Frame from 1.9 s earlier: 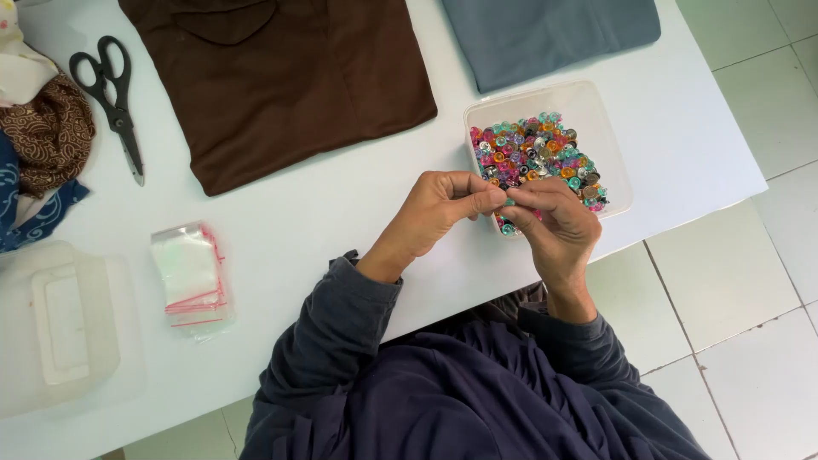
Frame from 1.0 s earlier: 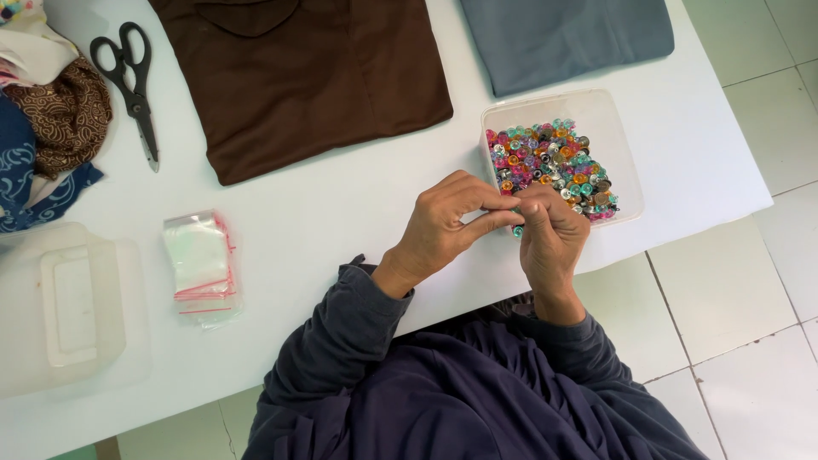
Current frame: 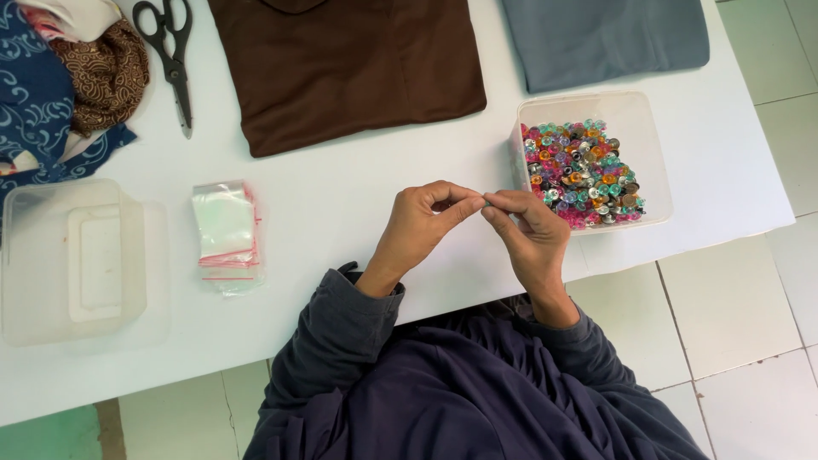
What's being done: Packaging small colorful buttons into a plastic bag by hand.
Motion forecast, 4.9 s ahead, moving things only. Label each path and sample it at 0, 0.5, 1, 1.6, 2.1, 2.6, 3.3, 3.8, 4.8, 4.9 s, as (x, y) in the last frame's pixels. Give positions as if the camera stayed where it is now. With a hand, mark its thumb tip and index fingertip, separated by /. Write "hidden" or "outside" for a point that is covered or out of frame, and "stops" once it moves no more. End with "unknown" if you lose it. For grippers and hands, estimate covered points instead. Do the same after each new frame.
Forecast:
small translucent teal button: (484, 201) (451, 202) stops
left hand: (480, 201)/(482, 203) (445, 204)/(444, 206) (447, 205)/(442, 200) (473, 183)/(472, 180) (585, 191)/(588, 191) (568, 190)/(572, 187) (595, 188)/(598, 172) (597, 192)/(600, 178) (593, 186)/(606, 169) (594, 185)/(606, 170)
right hand: (482, 212)/(489, 198) (459, 209)/(454, 200) (460, 203)/(453, 193) (488, 222)/(482, 212) (605, 192)/(606, 182) (585, 197)/(590, 190) (600, 179)/(604, 181) (594, 186)/(589, 190) (593, 174)/(597, 184) (590, 176)/(597, 187)

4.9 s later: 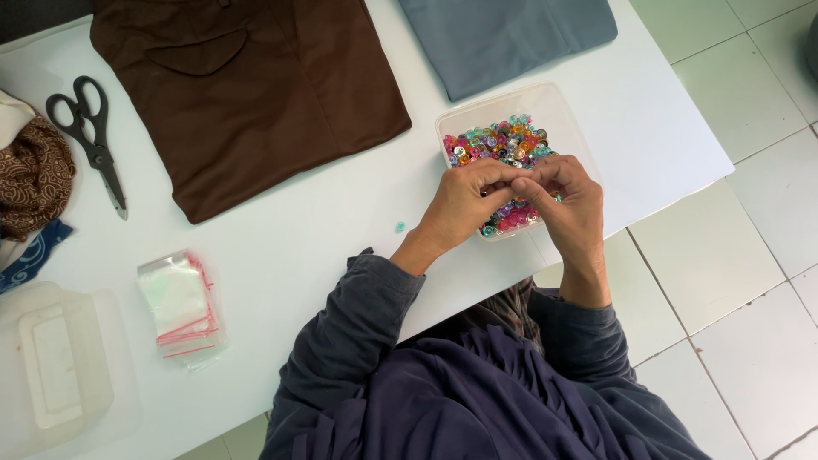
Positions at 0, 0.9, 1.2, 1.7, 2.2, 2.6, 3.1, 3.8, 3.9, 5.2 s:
small translucent teal button: (515, 183) (523, 175) (517, 175) (518, 175) (477, 181) (404, 229) stops
left hand: (522, 188)/(529, 172) (510, 175)/(519, 157) (513, 175)/(515, 147) (516, 176)/(519, 151) (480, 178)/(478, 152) (397, 227)/(402, 212) (392, 232)/(394, 219) (388, 227)/(389, 213) (392, 224)/(393, 209) (529, 187)/(528, 135)
right hand: (517, 179)/(529, 187) (528, 179)/(526, 167) (518, 177)/(519, 164) (515, 179)/(520, 167) (470, 188)/(478, 174) (404, 235)/(403, 224) (412, 240)/(411, 232) (412, 241)/(409, 225) (412, 247)/(410, 227) (543, 169)/(546, 130)

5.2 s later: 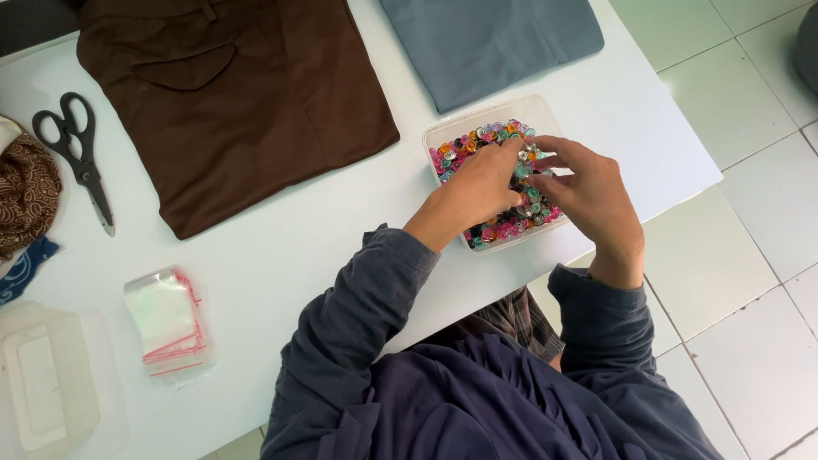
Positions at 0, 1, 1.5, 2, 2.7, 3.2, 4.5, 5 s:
left hand: (517, 200)/(515, 147) (491, 184)/(499, 153) (501, 188)/(526, 172) (509, 186)/(528, 173) (518, 175)/(521, 150) (515, 180)/(516, 142) stops
right hand: (530, 183)/(532, 145) (529, 181)/(512, 145) (548, 193)/(538, 181) (531, 197)/(530, 187) (523, 185)/(528, 172) (528, 179)/(529, 174) (526, 184)/(533, 167) (519, 182)/(526, 177)

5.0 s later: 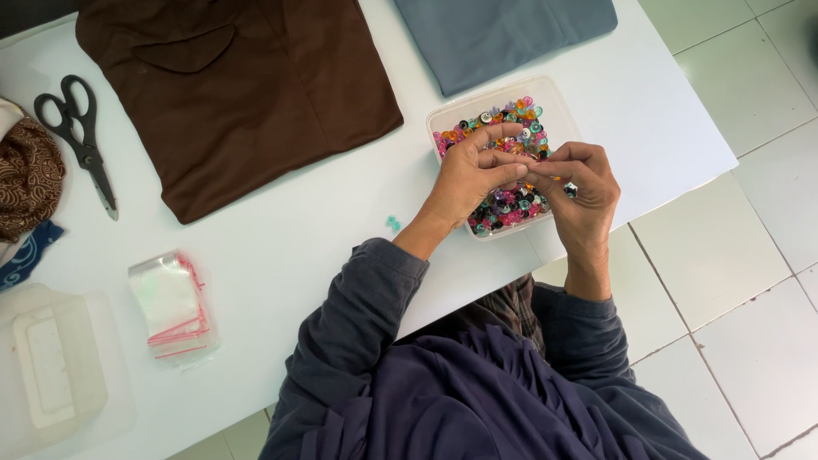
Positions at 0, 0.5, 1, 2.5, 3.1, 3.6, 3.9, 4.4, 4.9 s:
small translucent teal button: (529, 170) (536, 168) (533, 167) (530, 169) (533, 175) (532, 170) (532, 173) (525, 173) (478, 195)
left hand: (527, 169)/(519, 124) (536, 176)/(540, 148) (530, 163)/(536, 149) (530, 177)/(533, 155) (534, 184)/(535, 162) (529, 176)/(533, 157) (530, 175)/(535, 157) (524, 176)/(529, 143) (474, 195)/(474, 163)
right hand: (525, 167)/(532, 162) (538, 164)/(542, 165) (525, 169)/(537, 158) (531, 170)/(537, 163) (534, 165)/(539, 172) (534, 169)/(540, 166) (526, 175)/(536, 170) (523, 175)/(531, 164) (478, 197)/(485, 186)

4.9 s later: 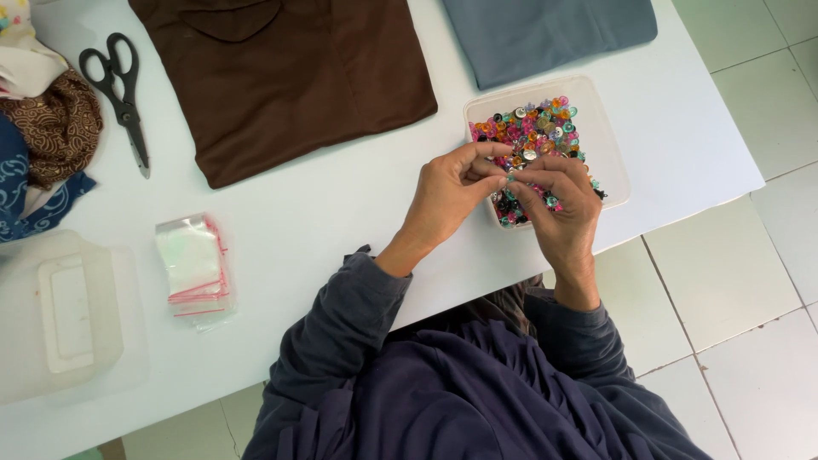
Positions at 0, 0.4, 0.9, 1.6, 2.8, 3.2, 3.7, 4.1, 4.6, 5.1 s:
small translucent teal button: (510, 180) (435, 215) (413, 210) hidden hidden hidden hidden hidden hidden hidden
left hand: (505, 180)/(509, 148) (419, 199)/(426, 177) (403, 201)/(417, 186) (436, 161)/(454, 144) (520, 152)/(539, 142) (515, 154)/(527, 107) (529, 134)/(528, 120) (531, 146)/(533, 147) (529, 146)/(533, 151) (527, 144)/(527, 158)
right hand: (509, 182)/(518, 171) (436, 219)/(439, 211) (415, 217)/(418, 212) (449, 231)/(452, 222) (543, 153)/(545, 148) (526, 154)/(522, 133) (526, 149)/(534, 137) (526, 150)/(536, 142) (527, 147)/(535, 134) (530, 150)/(539, 136)

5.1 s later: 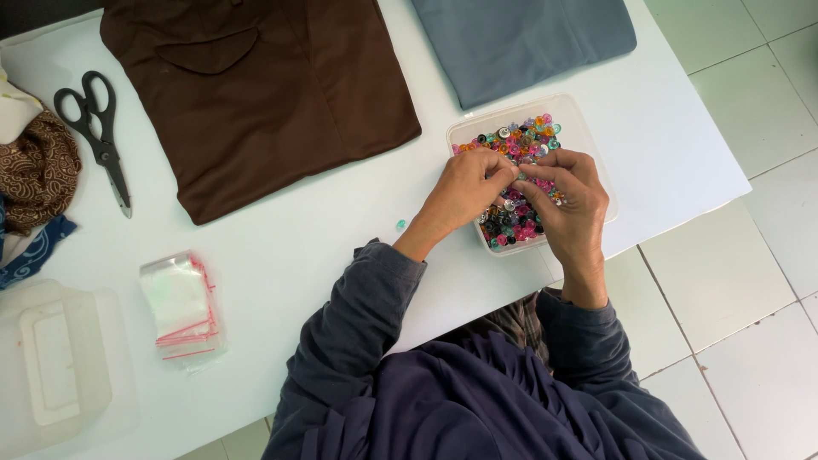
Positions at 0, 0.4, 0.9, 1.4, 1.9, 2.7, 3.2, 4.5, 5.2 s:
small translucent teal button: (520, 175) (518, 174) (531, 183) (527, 182) (530, 175) (499, 194) (411, 233) (403, 232) (401, 227)
left hand: (513, 173)/(515, 186) (511, 181)/(516, 168) (533, 194)/(539, 175) (527, 191)/(528, 173) (515, 173)/(521, 177) (496, 198)/(494, 195) (409, 243)/(402, 239) (397, 237)/(393, 232) (532, 197)/(531, 169)
right hand: (517, 178)/(525, 165) (526, 174)/(528, 162) (533, 175)/(529, 186) (526, 179)/(526, 179) (525, 186)/(537, 176) (492, 199)/(499, 187) (409, 240)/(406, 231) (406, 246)/(405, 232) (580, 170)/(573, 148)

